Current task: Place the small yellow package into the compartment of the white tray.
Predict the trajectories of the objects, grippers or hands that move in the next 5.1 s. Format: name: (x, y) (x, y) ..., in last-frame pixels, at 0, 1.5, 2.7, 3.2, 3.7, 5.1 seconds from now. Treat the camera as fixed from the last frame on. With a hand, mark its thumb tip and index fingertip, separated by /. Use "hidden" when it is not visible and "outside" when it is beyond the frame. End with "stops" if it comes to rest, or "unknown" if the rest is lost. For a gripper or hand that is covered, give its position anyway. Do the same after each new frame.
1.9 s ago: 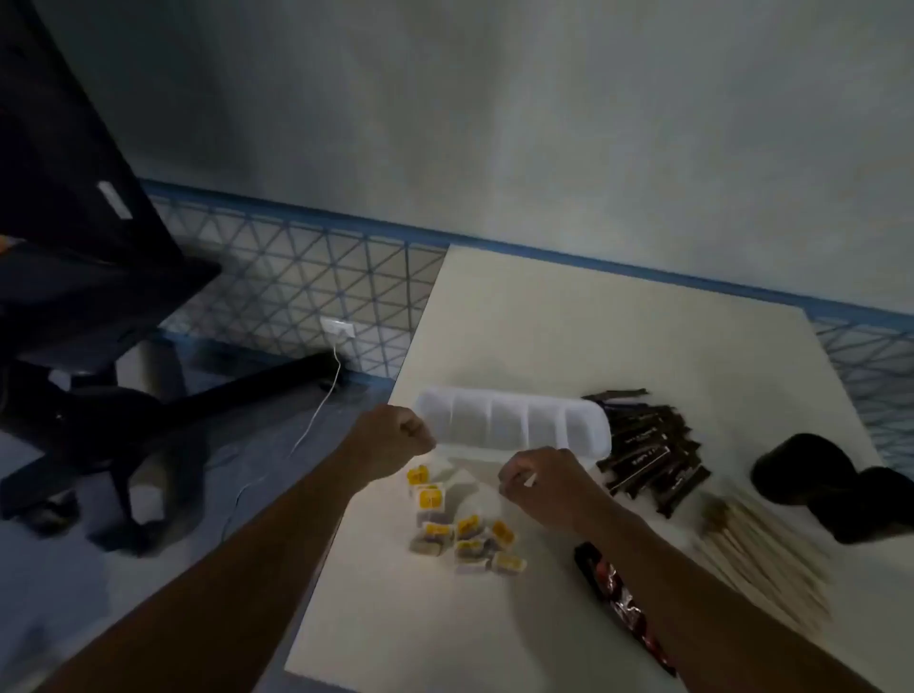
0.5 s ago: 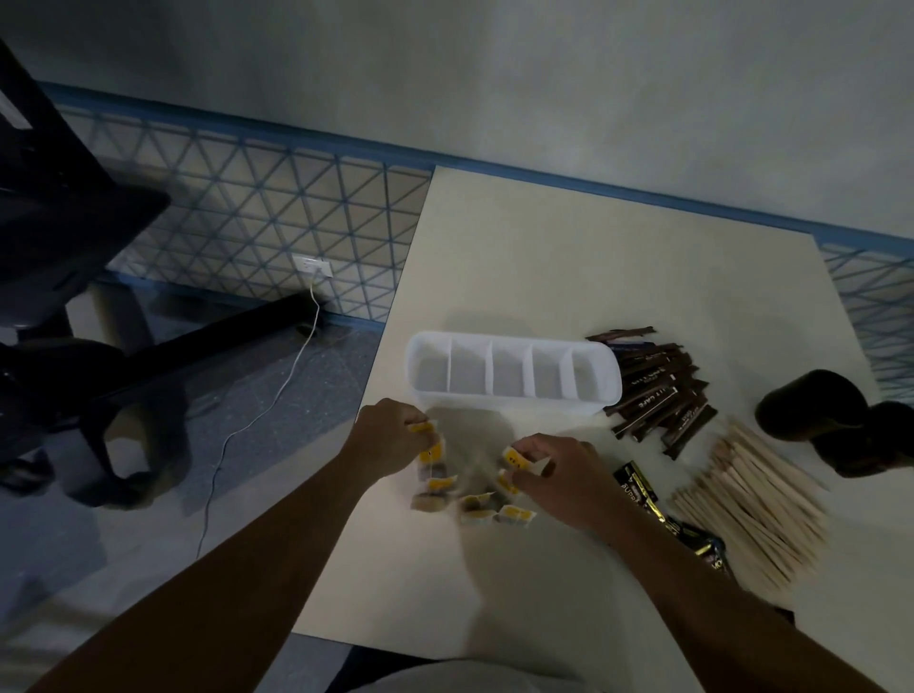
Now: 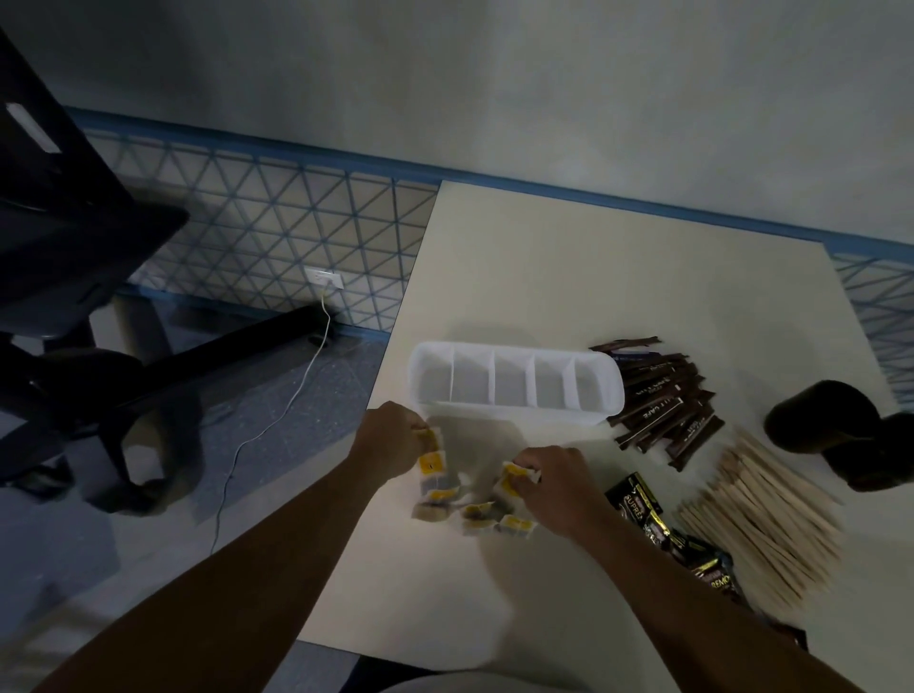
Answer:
yellow-tagged tea bag: (427, 436) (444, 372) (435, 365) stops
pair of yellow-tagged tea bags: (514, 479) (470, 372) stops
yellow-tagged tea bag: (433, 464) (433, 464) (433, 464) (429, 470) (434, 470) (431, 502)
yellow-tagged tea bag: (441, 496) (441, 496) (441, 496) (441, 496) (470, 468) (476, 483)
left hand: (434, 437)/(426, 440) (420, 360)/(429, 363) (418, 402)/(407, 405) (435, 475)/(409, 441) (428, 465)/(423, 460) (445, 520)/(439, 495)
right hand: (514, 477)/(516, 481) (476, 366)/(465, 363) (469, 418)/(462, 414) (443, 503)/(435, 483) (478, 467)/(472, 463) (481, 493)/(477, 486)

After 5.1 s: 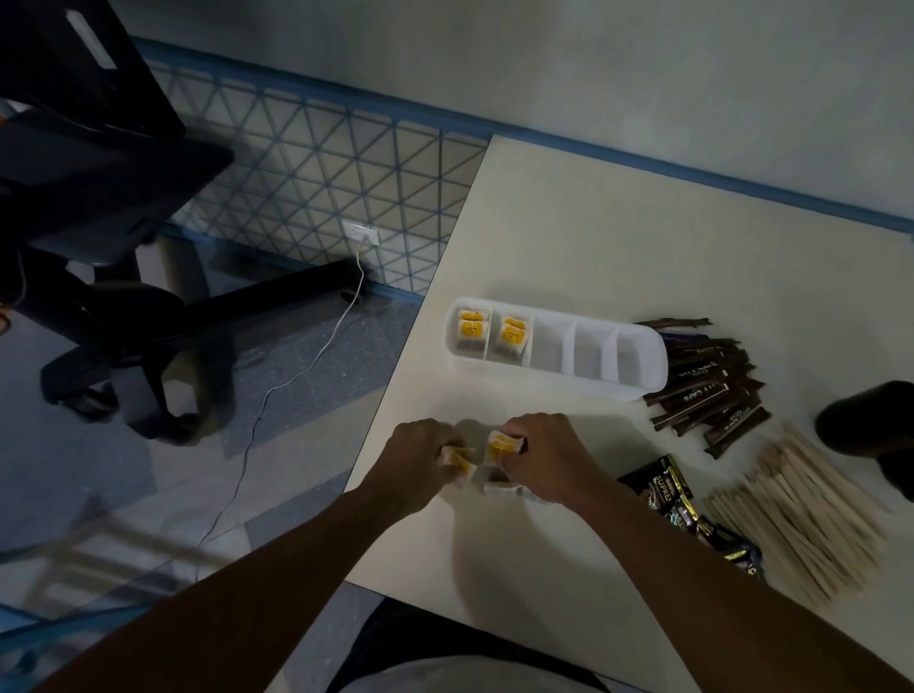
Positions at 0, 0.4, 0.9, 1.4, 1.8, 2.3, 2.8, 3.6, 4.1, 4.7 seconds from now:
yellow-tagged tea bag: (457, 459) (459, 433) (470, 298) (476, 331) (476, 334) (479, 331) (473, 329) (473, 329) hidden hidden
yellow-tagged tea bag: (503, 446) (508, 429) (530, 316) (507, 341) (504, 342) (508, 346) stops
yellow-tagged tea bag: (501, 489) (501, 489) (501, 489) (501, 489) (501, 489) (501, 489) (501, 489) (497, 446) (465, 312) (476, 321)
yellow-tagged tea bag: (540, 487) (540, 487) (540, 487) (540, 487) (540, 487) (540, 487) (540, 487) (545, 466) (548, 326) (512, 322)
left hand: (469, 477)/(465, 452) (467, 432)/(466, 423) (478, 298)/(473, 296) (464, 331)/(464, 325) (466, 323)/(477, 322) (479, 333)/(476, 315) (521, 450)/(510, 421) (508, 448)/(504, 444) (465, 310)/(465, 302) (473, 319)/(477, 313)
right hand: (507, 456)/(503, 448) (507, 430)/(504, 424) (527, 320)/(538, 330) (514, 341)/(509, 346) (518, 341)/(510, 341) (522, 342)/(517, 324) (538, 419)/(539, 412) (527, 471)/(537, 468) (542, 324)/(540, 329) (514, 319)/(512, 323)

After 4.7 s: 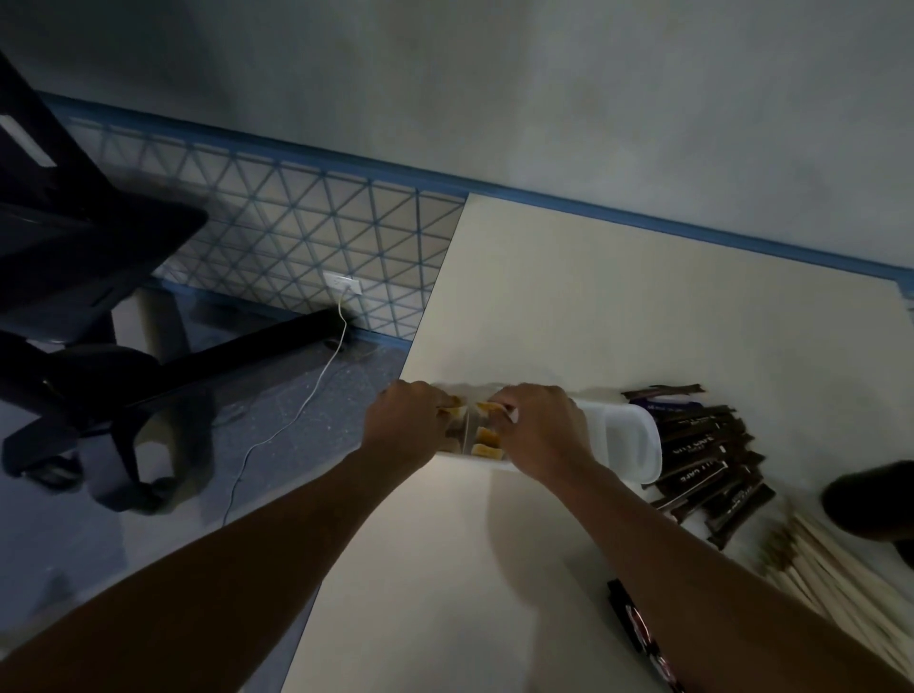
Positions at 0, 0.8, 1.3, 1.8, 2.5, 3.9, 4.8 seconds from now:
left hand: (450, 407)/(454, 398) (443, 409)/(451, 401) (442, 405)/(452, 399) (441, 400)/(448, 397) (426, 401)/(430, 388) (431, 408)/(431, 394) (482, 439)/(497, 427)
right hand: (493, 409)/(491, 410) (440, 462)/(433, 431) (444, 460)/(438, 443) (452, 431)/(440, 425) (473, 404)/(463, 396) (469, 414)/(463, 405) (548, 426)/(540, 421)

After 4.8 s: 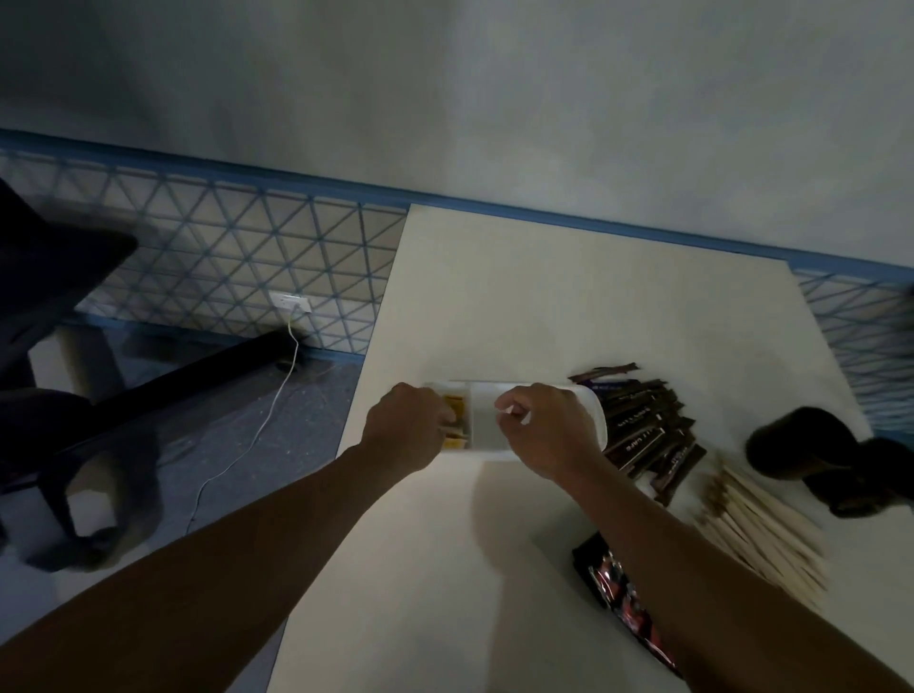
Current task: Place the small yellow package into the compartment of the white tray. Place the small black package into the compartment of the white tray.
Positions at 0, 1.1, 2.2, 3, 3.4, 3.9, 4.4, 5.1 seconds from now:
stack of black coffee sachets: hidden hidden hidden (702, 617) (729, 646) (732, 646) (743, 619) (717, 539)
left hand: (443, 431)/(456, 419) (444, 407)/(461, 409) (525, 449)/(528, 449) (670, 610)/(664, 591) (721, 641)/(694, 580) (718, 643)/(700, 580) (733, 628)/(721, 574) (714, 521)/(705, 525)
right hand: (503, 411)/(495, 407) (467, 389)/(462, 394) (572, 437)/(566, 436) (741, 636)/(731, 598) outside/(757, 654) outside/(756, 657) (777, 656)/(785, 657) (722, 536)/(719, 502)

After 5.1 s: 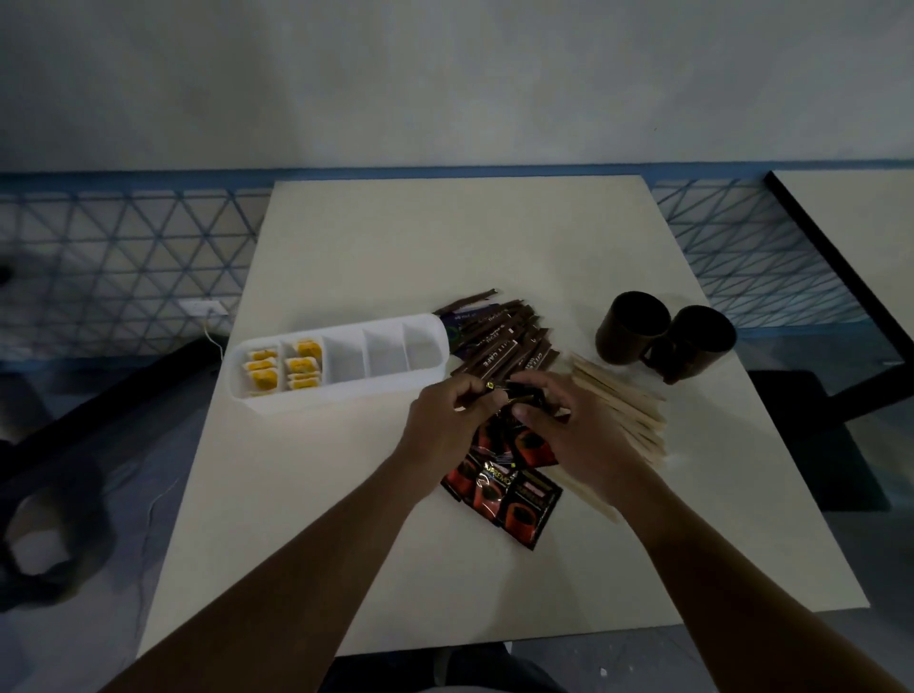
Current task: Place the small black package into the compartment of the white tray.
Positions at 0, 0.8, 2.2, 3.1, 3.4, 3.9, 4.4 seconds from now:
stack of black coffee sachets: (517, 410) (384, 371) (346, 350) stops
left hand: (504, 393)/(503, 400) (376, 381)/(383, 349) (333, 383)/(300, 318) stops
right hand: (515, 405)/(511, 377) (387, 347)/(397, 331) (349, 333)/(332, 327) (347, 339)/(331, 306) (337, 353)/(324, 298) (344, 360)/(340, 325) (338, 347)/(338, 310)

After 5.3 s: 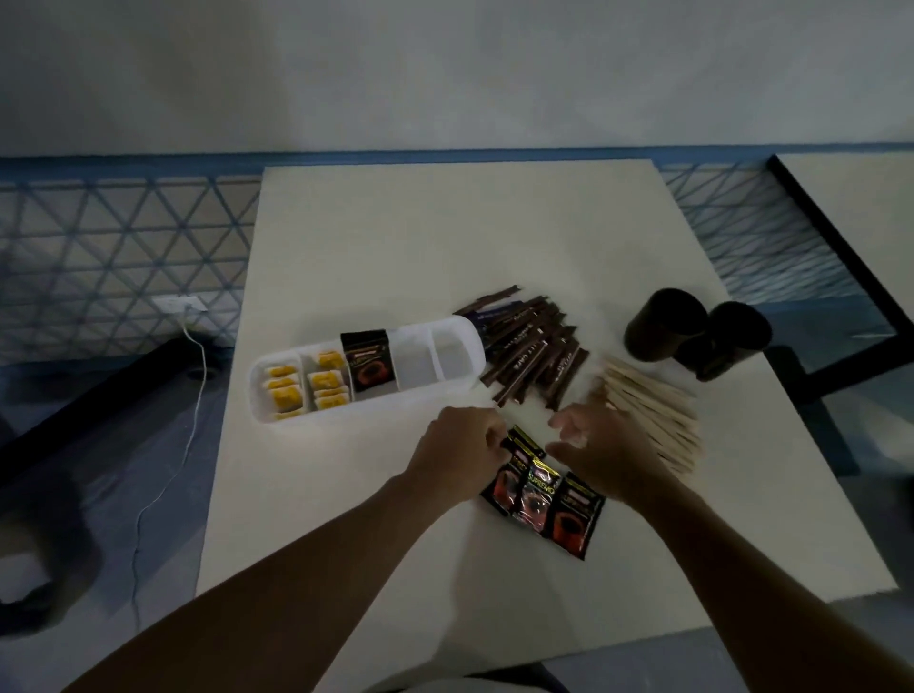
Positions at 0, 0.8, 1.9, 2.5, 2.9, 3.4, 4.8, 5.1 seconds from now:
stack of black coffee sachets: (550, 503) (556, 507) (526, 414) (438, 357) (400, 343) (372, 363) stops
left hand: (510, 449)/(504, 433) (534, 485)/(526, 453) (518, 410)/(532, 388) (428, 357)/(427, 373) (389, 337)/(390, 345) (363, 405)/(312, 326) (360, 407)/(319, 331) (360, 407)/(319, 331)
right hand: (547, 447)/(549, 426) (560, 524)/(581, 486) (525, 401)/(516, 383) (465, 353)/(460, 338) (408, 351)/(416, 360) (380, 353)/(390, 357) (378, 365)/(357, 306) (375, 385)/(362, 325)

